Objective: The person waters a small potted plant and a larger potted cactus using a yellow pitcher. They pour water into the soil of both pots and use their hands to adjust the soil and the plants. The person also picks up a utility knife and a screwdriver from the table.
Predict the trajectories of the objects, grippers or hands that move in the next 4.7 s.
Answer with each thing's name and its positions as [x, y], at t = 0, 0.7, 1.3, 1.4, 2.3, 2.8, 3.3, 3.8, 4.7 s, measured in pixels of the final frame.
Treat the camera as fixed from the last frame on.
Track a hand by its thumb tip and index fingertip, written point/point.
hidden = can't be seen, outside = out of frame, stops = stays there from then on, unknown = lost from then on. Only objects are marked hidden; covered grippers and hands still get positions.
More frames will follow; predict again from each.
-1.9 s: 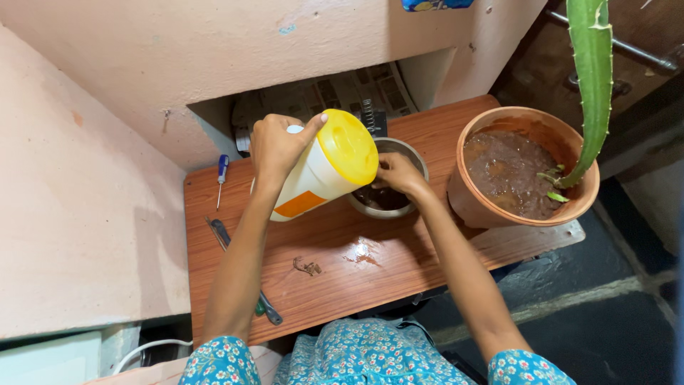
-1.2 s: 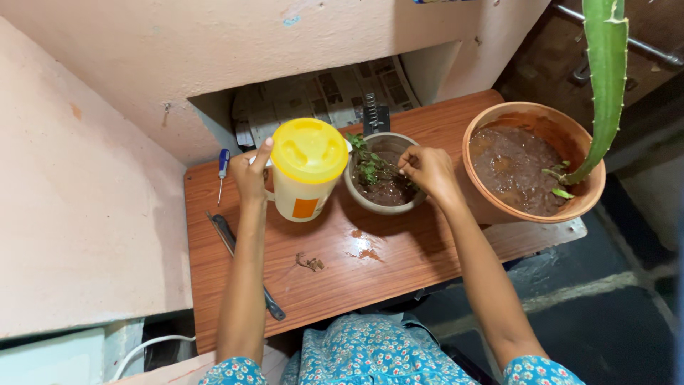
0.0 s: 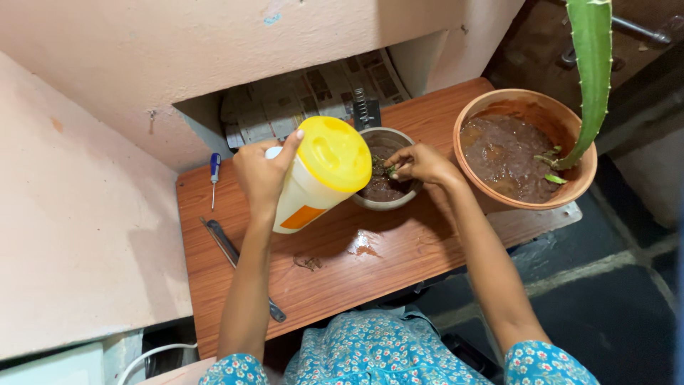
white pitcher with yellow lid: [317, 176] [341, 165] [333, 165] [329, 166] [288, 177] [282, 176] [287, 176] [301, 159] [323, 107]
left hand: [299, 132]/[280, 162] [350, 115]/[325, 137] [309, 120]/[289, 155] [299, 126]/[288, 159] [239, 164]/[253, 180] [232, 170]/[246, 185] [247, 177]/[248, 197] [280, 134]/[276, 149] [331, 49]/[301, 72]
right hand: [396, 175]/[387, 166] [395, 164]/[392, 166] [405, 158]/[400, 152] [411, 155]/[404, 150] [393, 158]/[390, 153] [365, 150]/[367, 136] [363, 151]/[359, 140] [380, 142]/[371, 126] [379, 128]/[373, 131]

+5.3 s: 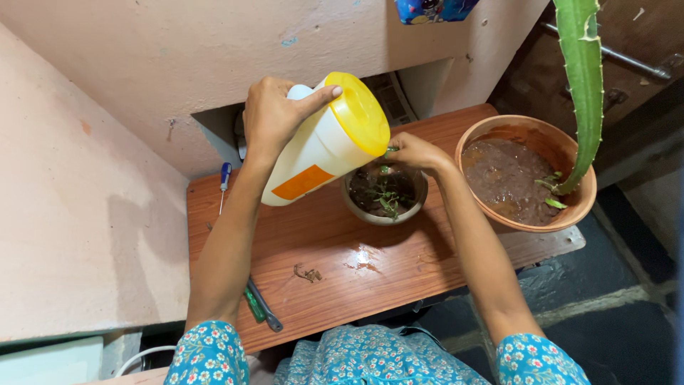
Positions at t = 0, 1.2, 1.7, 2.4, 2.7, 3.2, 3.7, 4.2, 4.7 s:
white pitcher with yellow lid: [326, 140] [304, 187] [300, 186] stops
left hand: [337, 92]/[311, 109] [266, 179]/[268, 196] [257, 182]/[263, 189] [351, 224]/[348, 207] [359, 202]/[358, 184] [364, 194]/[365, 173] [364, 199]/[363, 174] [361, 203]/[351, 173] [348, 198]/[348, 176]
right hand: [381, 158]/[373, 161] [394, 182]/[389, 167] [395, 195]/[394, 189] [394, 212]/[395, 194] [400, 202]/[401, 190] [402, 202]/[405, 190] [403, 194]/[403, 185] [396, 183]/[393, 173] [400, 183]/[395, 171]

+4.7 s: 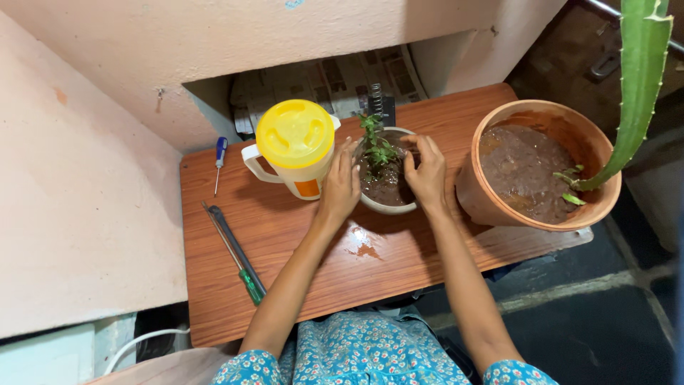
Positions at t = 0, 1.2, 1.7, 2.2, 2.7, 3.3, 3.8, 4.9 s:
small grey pot with leafy plant: [389, 170] [389, 170] [389, 170] [394, 179] [410, 213] [419, 221] stops
left hand: [353, 167]/[354, 142] [355, 178]/[354, 166] [358, 186]/[352, 177] [360, 195]/[345, 172] [380, 235]/[364, 215] [363, 236]/[354, 222] [384, 235]/[371, 211] [374, 224]/[371, 207]
right hand: [410, 153]/[406, 139] [409, 162]/[408, 157] [420, 167]/[416, 160] [430, 196]/[441, 175] [450, 228]/[459, 204] [454, 239]/[452, 228] [452, 230]/[449, 213] [462, 231]/[461, 217]

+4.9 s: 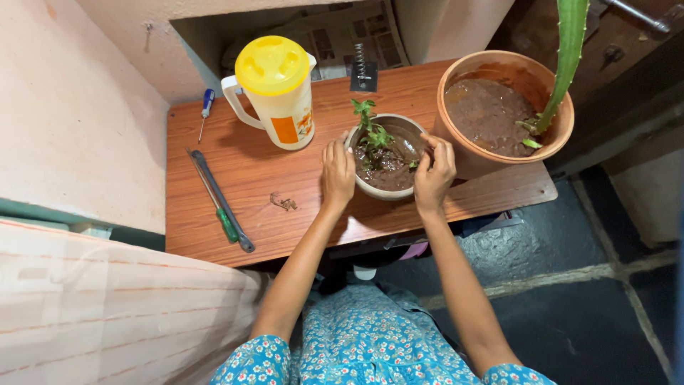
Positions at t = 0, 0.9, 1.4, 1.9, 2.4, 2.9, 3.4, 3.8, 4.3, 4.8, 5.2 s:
left hand: [348, 150]/[346, 136] [353, 148]/[351, 132] [363, 149]/[355, 129] [454, 118]/[453, 102] [459, 86]/[449, 77] [458, 92]/[452, 83] [454, 93]/[450, 83] [455, 92]/[450, 82] stops
right hand: [427, 152]/[425, 136] [429, 155]/[420, 141] [454, 162]/[453, 150] [612, 114]/[630, 104] [571, 59]/[568, 62] [550, 56]/[555, 59] stops

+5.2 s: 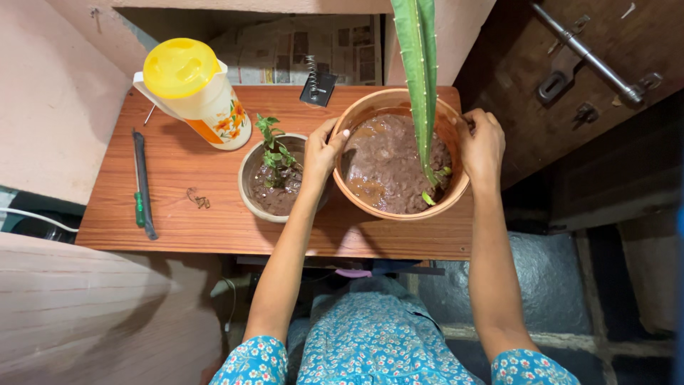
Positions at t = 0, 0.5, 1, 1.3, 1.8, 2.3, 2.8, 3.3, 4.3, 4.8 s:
left hand: [347, 132]/[350, 121] [348, 132]/[351, 121] [340, 126]/[343, 117] [341, 124]/[344, 117] [339, 125]/[341, 115] [350, 142]/[331, 126] [351, 146]/[342, 133] [348, 140]/[341, 130] [342, 147]/[337, 141] [344, 151]/[338, 148]
right hand: [455, 119]/[463, 121] [457, 119]/[465, 121] [451, 123]/[463, 114] [454, 125]/[464, 112] [416, 102]/[421, 79] [389, 90]/[386, 84] [403, 89]/[399, 82] [408, 86]/[399, 85] [425, 131]/[427, 117] [427, 131]/[425, 123]

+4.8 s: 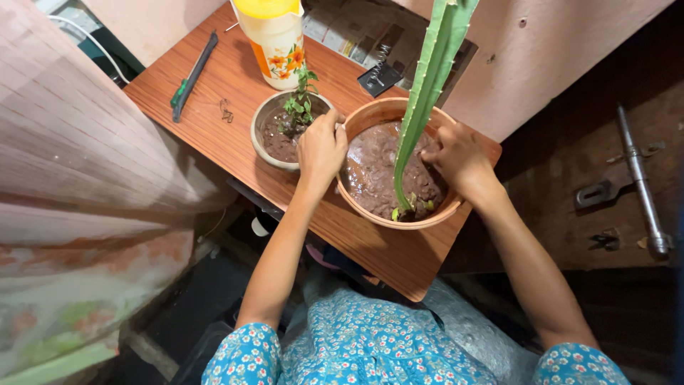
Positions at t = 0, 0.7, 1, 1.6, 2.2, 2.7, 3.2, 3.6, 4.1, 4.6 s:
left hand: [340, 126]/[339, 121] [350, 113]/[345, 109] stops
right hand: [430, 155]/[434, 147] [442, 146]/[441, 130] [454, 165]/[450, 132] [460, 174]/[435, 159] [459, 167]/[430, 150] [458, 159]/[421, 141] [456, 161]/[423, 141] [447, 153]/[419, 137] [433, 128]/[412, 121] [398, 138]/[380, 123]

